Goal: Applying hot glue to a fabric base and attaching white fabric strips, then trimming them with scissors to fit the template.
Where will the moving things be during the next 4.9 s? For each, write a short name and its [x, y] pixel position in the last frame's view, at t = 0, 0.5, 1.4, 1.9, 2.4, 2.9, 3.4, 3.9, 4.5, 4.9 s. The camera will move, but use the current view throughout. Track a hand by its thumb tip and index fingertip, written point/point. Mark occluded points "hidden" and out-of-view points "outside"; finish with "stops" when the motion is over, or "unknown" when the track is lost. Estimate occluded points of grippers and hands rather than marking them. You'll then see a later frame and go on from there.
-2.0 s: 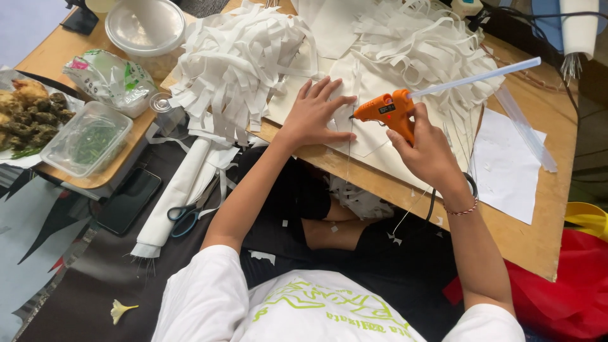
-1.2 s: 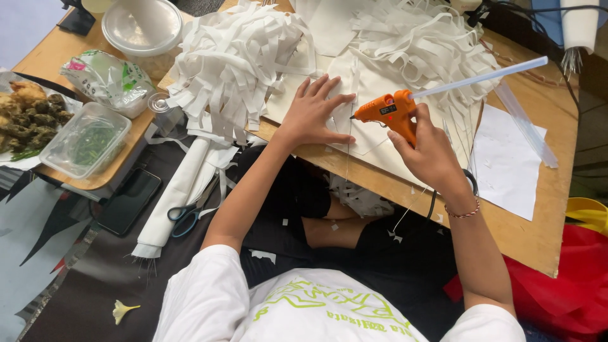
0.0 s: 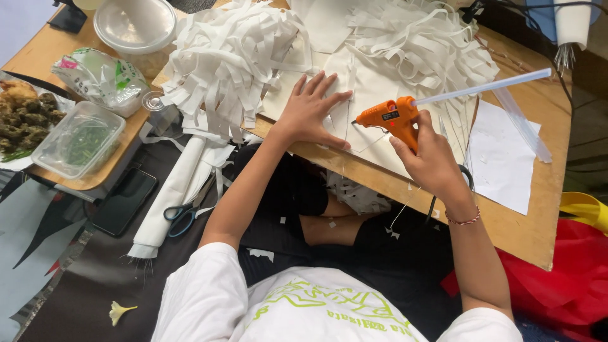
orange hot glue gun: [394, 116] [396, 119] [392, 122] [391, 127] [394, 129] [391, 132] [392, 135] [394, 139] [551, 146] [518, 145]
left hand: [350, 150]/[352, 95] [349, 152]/[352, 95] [348, 155]/[353, 94] [348, 155]/[353, 95] [343, 158]/[350, 89] stops
right hand: [395, 137]/[409, 124] [395, 142]/[410, 128] [391, 146]/[406, 132] [391, 151]/[407, 139] [395, 154]/[408, 132] [394, 157]/[407, 134] [394, 160]/[407, 137] [395, 163]/[410, 142] [541, 160]/[545, 150] [529, 154]/[521, 170]

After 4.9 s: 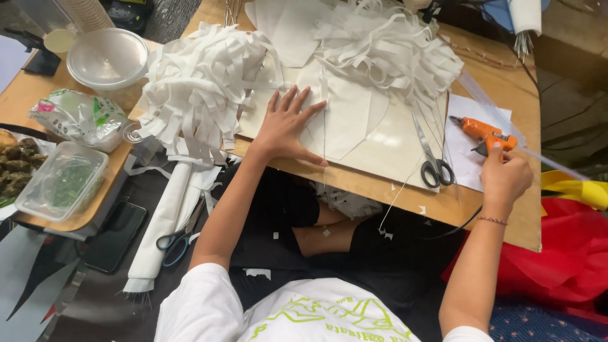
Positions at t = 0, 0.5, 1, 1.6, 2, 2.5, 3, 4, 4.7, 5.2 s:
orange hot glue gun: [490, 136] [481, 136] [482, 146] stops
narrow white fabric strip: [324, 83] [324, 83] [327, 73] [320, 106] [316, 112] [312, 108] [311, 107] [308, 110] [318, 109] [318, 109]
left hand: [322, 168]/[325, 102] [326, 171]/[322, 97] [327, 166]/[328, 97] [325, 168]/[327, 107] [323, 138]/[324, 109] [324, 131]/[324, 108] [325, 131]/[323, 108] [325, 139]/[323, 103] [324, 155]/[325, 106] [320, 131]/[321, 111]
right hand: [500, 144]/[495, 159] [475, 126]/[488, 130] [329, 82]/[335, 66] [331, 132]/[338, 97] [328, 146]/[331, 119] [327, 153]/[325, 133] [324, 154]/[323, 138] [323, 155]/[314, 137] [359, 133]/[334, 121] [333, 132]/[320, 126]

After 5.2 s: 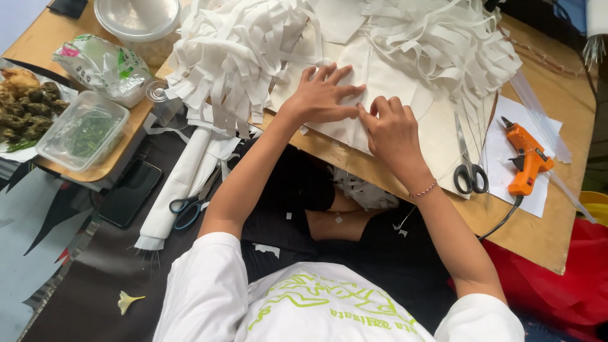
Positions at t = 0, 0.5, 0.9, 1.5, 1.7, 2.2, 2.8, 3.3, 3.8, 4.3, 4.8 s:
black-handled scissors: [466, 160] [466, 160] [466, 160] [466, 160] [466, 160] [466, 160] [466, 160] [467, 162] [480, 174] [522, 135] [417, 163]
left hand: [357, 114]/[359, 92] [356, 109]/[357, 87] [357, 109]/[354, 86] [356, 117]/[356, 92] [350, 108]/[355, 95] [353, 99]/[360, 78] [346, 152]/[346, 147] [348, 146]/[346, 145] [348, 144]/[343, 143] stops
right hand: [371, 118]/[358, 109] [365, 147]/[354, 130] [362, 160]/[352, 139] [375, 113]/[360, 102] [369, 125]/[353, 112] [389, 162]/[373, 138] [475, 202]/[478, 188] [469, 187]/[477, 180] [481, 198]/[494, 181] [502, 166]/[510, 139] [434, 192]/[428, 166]

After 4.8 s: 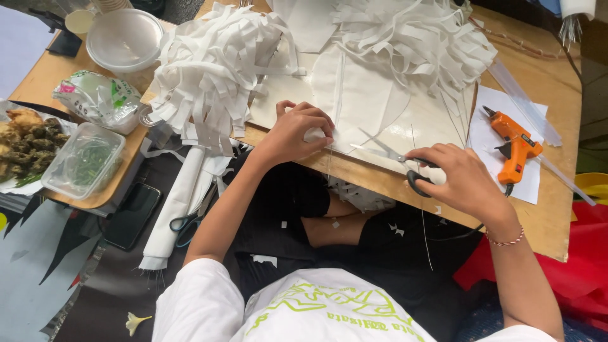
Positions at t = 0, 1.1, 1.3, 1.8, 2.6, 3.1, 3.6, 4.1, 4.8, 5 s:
black-handled scissors: [399, 158] [363, 153] [363, 153] [366, 154] [363, 148] [364, 150] [377, 154] [384, 151] [368, 152] [368, 152]
left hand: [329, 144]/[325, 143] [331, 140]/[329, 138] [332, 138]/[329, 138] [332, 138]/[330, 136] [334, 136]/[333, 136] [335, 138]/[333, 137] [331, 150]/[333, 144] [334, 142]/[336, 142] [332, 136]/[336, 134] [332, 135]/[335, 134]
right hand: [419, 184]/[410, 159] [382, 166]/[366, 145] [382, 166]/[366, 144] [384, 170]/[370, 141] [382, 165]/[368, 136] [383, 164]/[368, 140] [396, 171]/[381, 141] [405, 169]/[389, 139] [388, 169]/[376, 145] [387, 168]/[374, 143]

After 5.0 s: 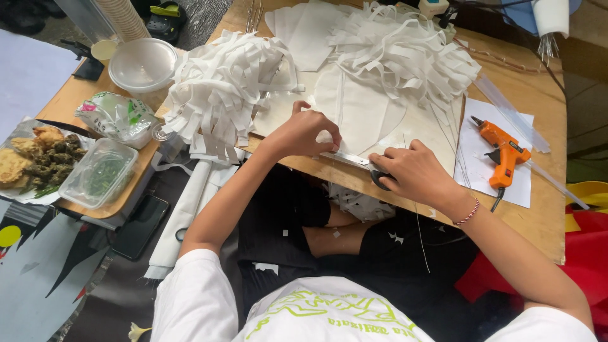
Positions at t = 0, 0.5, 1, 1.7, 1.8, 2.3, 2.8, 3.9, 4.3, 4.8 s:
black-handled scissors: [365, 162] [367, 164] [363, 161] [358, 160] [358, 160] [407, 150] [453, 156] [432, 146] stops
petal-shaped white fabric base: [353, 109] [353, 109] [353, 109] [353, 109] [353, 109] [353, 109] [353, 109] [351, 126] [359, 140] [359, 140]
narrow white fabric strip: [339, 107] [339, 107] [339, 107] [339, 107] [339, 107] [339, 107] [339, 107] [330, 113] [343, 140] [343, 140]
thin metal wire: [416, 206] [416, 206] [416, 206] [416, 206] [416, 206] [416, 206] [416, 206] [411, 192] [497, 145] [494, 145]
left hand: [330, 147]/[333, 146] [331, 150]/[334, 149] [333, 149]/[334, 148] [333, 150]/[334, 149] [333, 149]/[334, 148] [314, 124]/[313, 122] [334, 138]/[336, 111] [343, 154]/[339, 126] [411, 211]/[414, 194] [408, 204]/[409, 195]
right hand: [383, 178]/[370, 154] [385, 180]/[383, 160] [381, 177]/[376, 157] [376, 177]/[372, 156] [379, 176]/[372, 157] [422, 173]/[423, 146] [454, 173]/[464, 162] [410, 200]/[415, 205] [442, 172]/[446, 175] [431, 173]/[439, 173]

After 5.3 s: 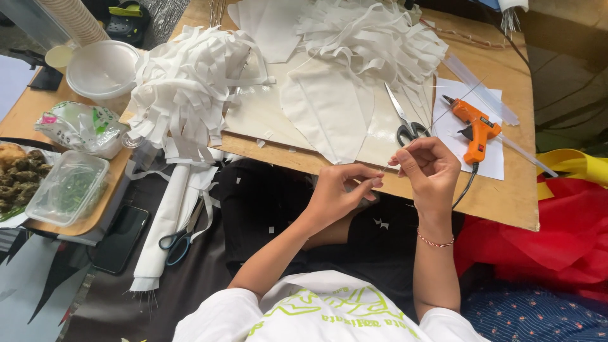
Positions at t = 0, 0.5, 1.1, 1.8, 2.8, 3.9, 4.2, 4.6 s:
petal-shaped white fabric base: [329, 109] [329, 109] [329, 109] [329, 109] [329, 109] [315, 119] [311, 118] [307, 119]
narrow white fabric strip: [314, 114] [314, 114] [314, 114] [314, 114] [314, 114] [302, 104] [292, 124] [287, 124]
thin metal wire: [451, 107] [434, 114] [396, 95] hidden [336, 130] [405, 164] [376, 151] [338, 141]
left hand: [379, 180]/[382, 173] [366, 193]/[372, 185] [336, 186]/[337, 183] [110, 237]/[108, 232] [302, 201]/[303, 190] [292, 123]/[309, 104] [291, 132]/[295, 123] [300, 137]/[295, 125]
right hand: [400, 150]/[409, 151] [422, 157]/[439, 149] [440, 73]/[426, 104] outside outside [404, 129]/[410, 99] [371, 136]/[368, 115] [331, 133]/[328, 121]

